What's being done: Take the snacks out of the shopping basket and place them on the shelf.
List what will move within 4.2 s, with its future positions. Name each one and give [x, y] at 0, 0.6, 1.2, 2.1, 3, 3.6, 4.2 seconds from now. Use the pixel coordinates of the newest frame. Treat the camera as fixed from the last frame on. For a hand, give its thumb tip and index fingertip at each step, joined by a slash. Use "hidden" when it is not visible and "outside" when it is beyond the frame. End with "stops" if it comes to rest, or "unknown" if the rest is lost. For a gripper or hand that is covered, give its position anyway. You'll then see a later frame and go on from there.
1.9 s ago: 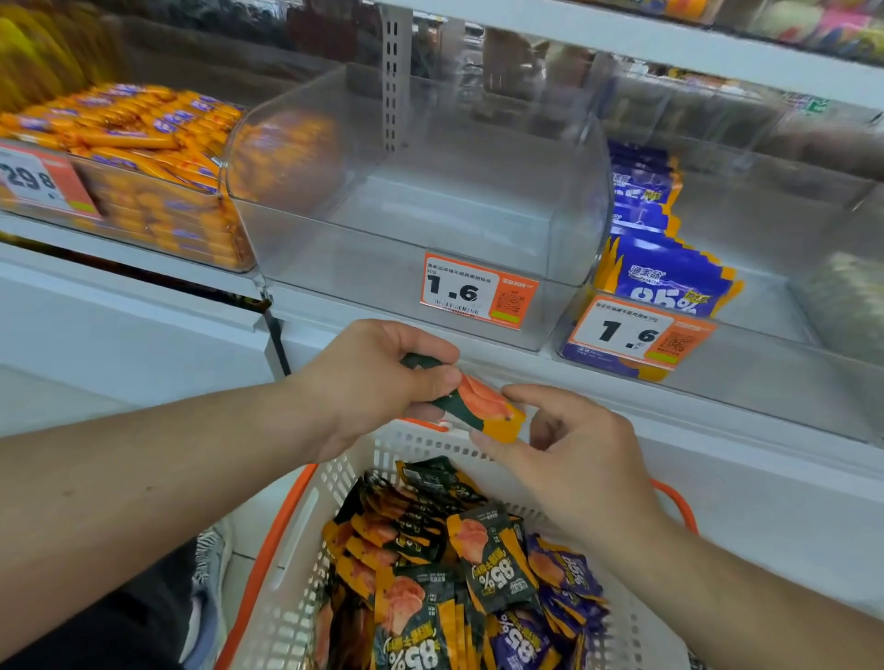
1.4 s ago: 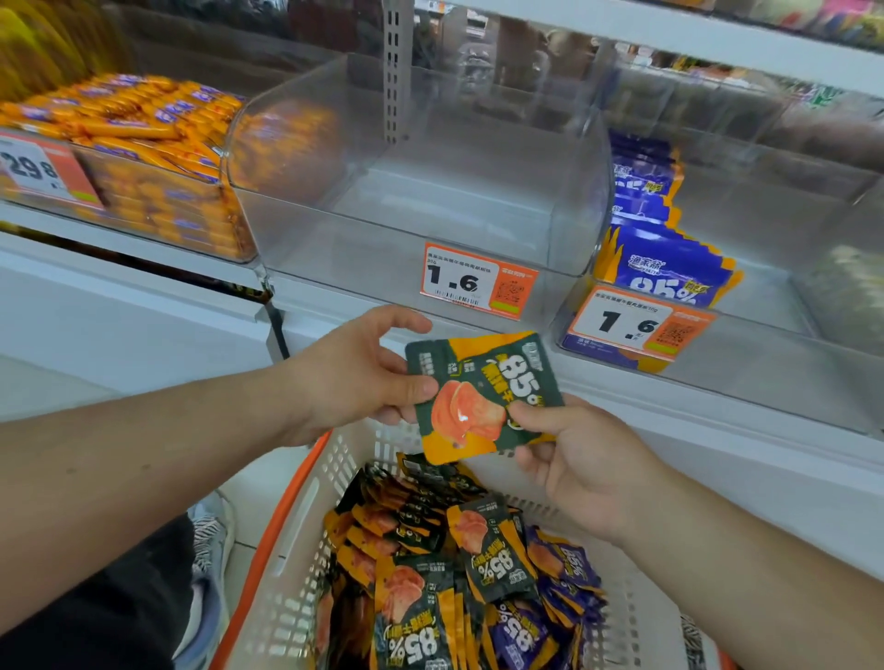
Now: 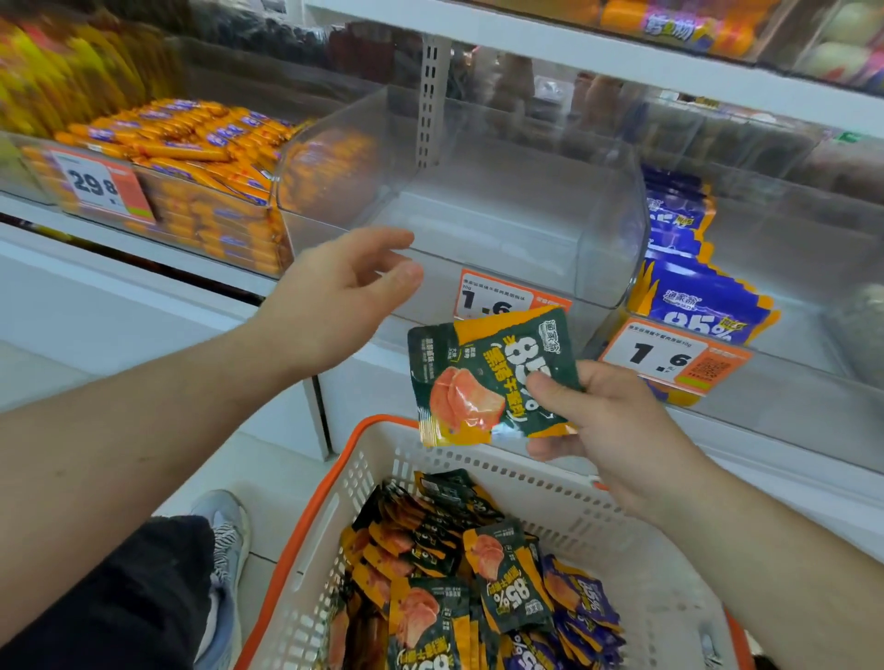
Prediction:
green and yellow snack packet: [493, 376] [435, 236] [431, 153] [422, 153] stops
green and yellow snack packet: [457, 495] [457, 495] [457, 495] [457, 495] [457, 495] [439, 495] [501, 418]
left hand: [426, 262]/[416, 226] [393, 176]/[390, 200] [362, 191]/[382, 185] [370, 193]/[383, 188] [400, 459]/[393, 467] [423, 464]/[436, 457] [399, 371]/[431, 354]
right hand: [522, 374]/[510, 382] [460, 224]/[466, 230] [445, 145]/[450, 163] [422, 159]/[449, 181] [448, 503]/[464, 524] [438, 471]/[450, 489] [494, 447]/[498, 438]

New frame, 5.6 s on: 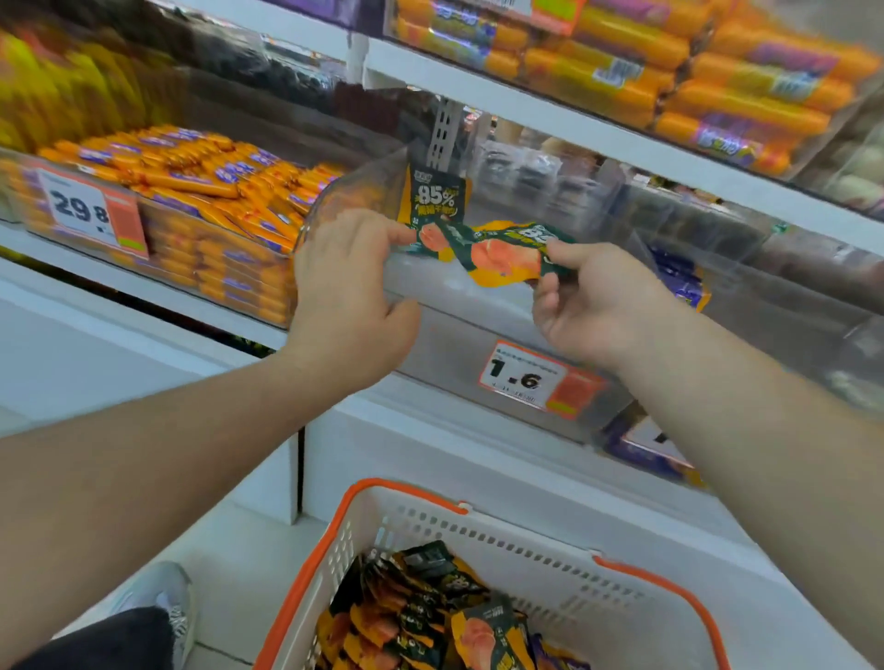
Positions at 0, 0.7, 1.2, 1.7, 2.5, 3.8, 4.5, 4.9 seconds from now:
green and yellow snack packet: [500, 253] [433, 214] [434, 214] [428, 215] [427, 230] stops
green and yellow snack packet: hidden hidden hidden hidden [436, 573] [439, 588] [466, 534] [475, 529]
left hand: [403, 296]/[404, 240] [412, 319]/[421, 291] [421, 307]/[422, 284] [426, 305]/[423, 281] [442, 455]/[453, 445] [415, 566]/[427, 566] [438, 550]/[416, 468] [438, 542]/[438, 490]
right hand: [538, 248]/[540, 252] [440, 210]/[442, 221] [434, 205]/[455, 223] [434, 208]/[447, 223] [452, 335]/[455, 356] [463, 559]/[446, 580] [488, 516]/[470, 527] [501, 519]/[476, 534]

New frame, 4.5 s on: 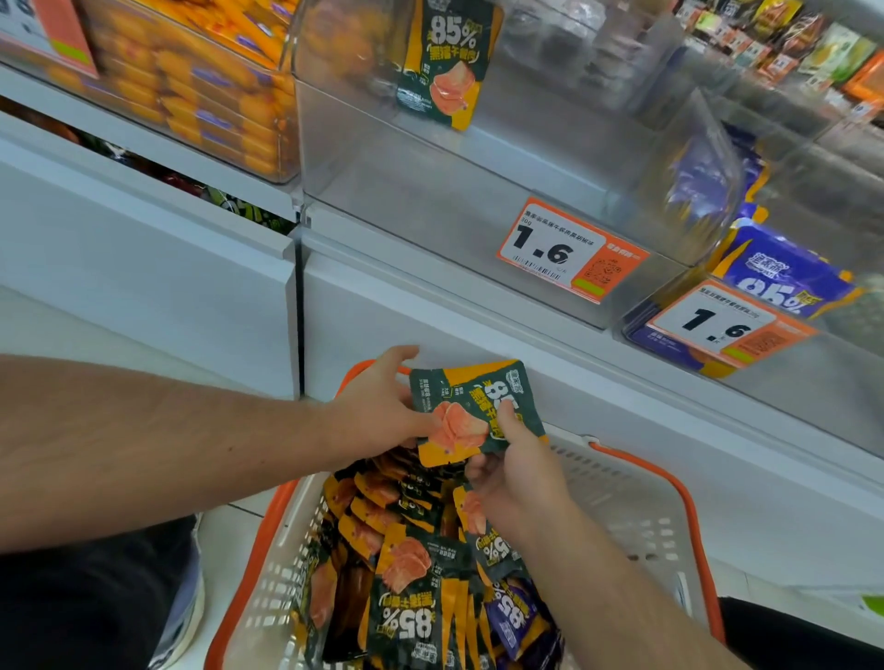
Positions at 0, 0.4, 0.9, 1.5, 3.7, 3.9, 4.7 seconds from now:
green and yellow snack packet: [474, 410] [482, 407] [465, 419] [477, 385] hidden [447, 59] [447, 59]
left hand: [443, 426]/[421, 350] [443, 419]/[444, 372] [428, 411]/[436, 409] [422, 343]/[419, 328] [419, 175]/[399, 103] [445, 214]/[444, 137] [417, 409]/[426, 395]
right hand: [494, 398]/[475, 408] [507, 401]/[481, 414] [491, 409]/[464, 418] [490, 369]/[502, 410] unknown

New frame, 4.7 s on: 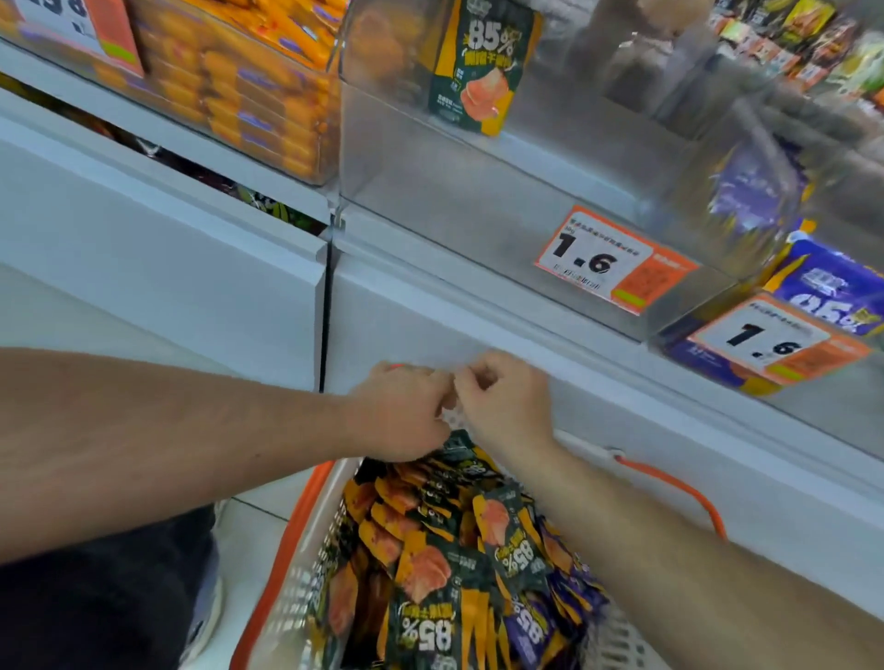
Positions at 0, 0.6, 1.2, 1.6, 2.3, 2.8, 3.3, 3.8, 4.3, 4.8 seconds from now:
green and yellow snack packet: hidden [467, 462] [486, 479] [487, 438] [499, 408] [501, 403] [502, 393] [491, 391] [507, 403] [657, 92]
left hand: [445, 417]/[453, 402] [429, 464]/[438, 457] [451, 484]/[492, 434] [462, 414]/[475, 423] [466, 420]/[467, 375] [461, 396]/[466, 350] [461, 383]/[458, 354] [451, 373]/[460, 364] [483, 274]/[480, 236] [453, 127]/[484, 42]
right hand: [461, 367]/[471, 392] [503, 508]/[499, 511] [495, 450]/[473, 455] [503, 446]/[484, 433] [510, 407]/[502, 408] [517, 405]/[507, 411] [516, 397]/[503, 401] [507, 391]/[490, 399] [516, 392]/[539, 424] [685, 90]/[699, 98]

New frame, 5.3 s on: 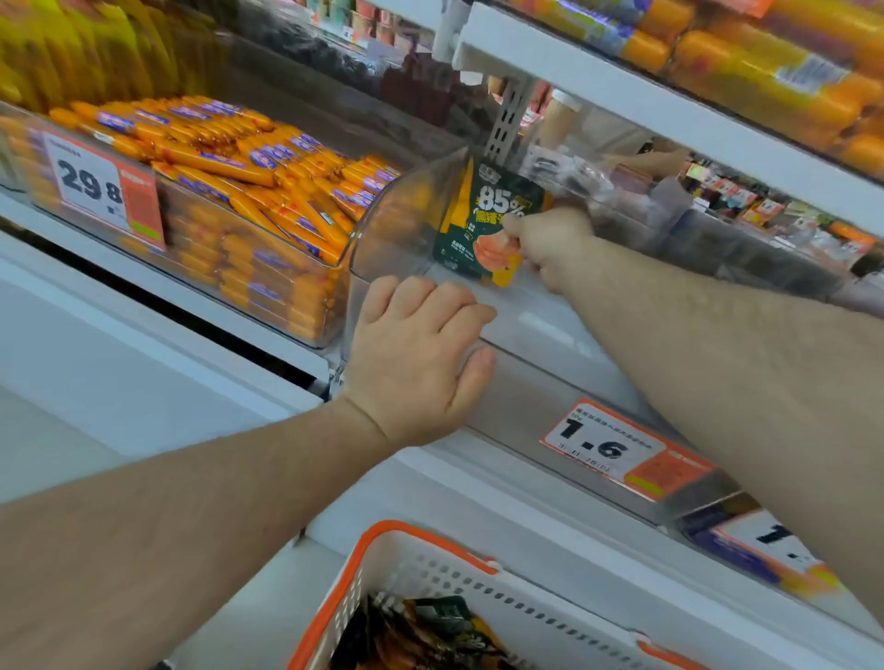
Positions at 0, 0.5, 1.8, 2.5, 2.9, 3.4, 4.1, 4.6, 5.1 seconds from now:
green and yellow snack packet: hidden hidden hidden hidden [435, 634] [435, 634] [445, 651] [452, 663] [455, 595]
left hand: [488, 334]/[480, 310] [487, 328]/[479, 309] [504, 332]/[504, 313] [428, 611]/[432, 612] [401, 600]/[412, 598] [393, 631]/[401, 637] outside/[477, 567] outside/[489, 614] [464, 570]/[470, 571]
right hand: [502, 215]/[515, 230] [486, 225]/[498, 233] [512, 240]/[527, 248] [461, 636]/[471, 666] outside/[449, 664] outside/[443, 666] [458, 598]/[470, 638] [487, 665]/[470, 654] [523, 612]/[518, 622]

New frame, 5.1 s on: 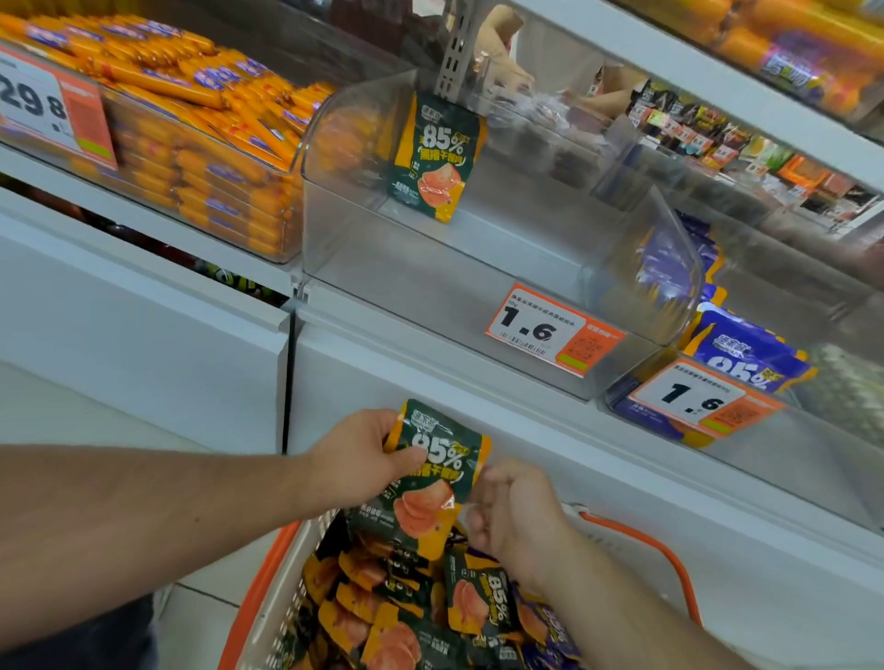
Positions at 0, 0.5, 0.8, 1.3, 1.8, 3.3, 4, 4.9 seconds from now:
green and yellow snack packet: [421, 478] [451, 447] [445, 448] [432, 446] [506, 210] [435, 160] stops
green and yellow snack packet: hidden hidden hidden hidden [420, 522] [420, 522] [420, 522] [445, 539]
left hand: [426, 451]/[430, 451] [407, 487]/[415, 483] [397, 490]/[410, 483] [380, 392]/[390, 383] [405, 285]/[421, 215] [428, 274]/[427, 221] [409, 507]/[419, 493] [393, 540]/[433, 454]
right hand: [479, 484]/[473, 488] [469, 451]/[458, 453] [465, 452]/[455, 454] [458, 437]/[464, 466] [544, 198]/[545, 196] [458, 166]/[468, 171] [453, 482]/[468, 506] [489, 509]/[483, 520]

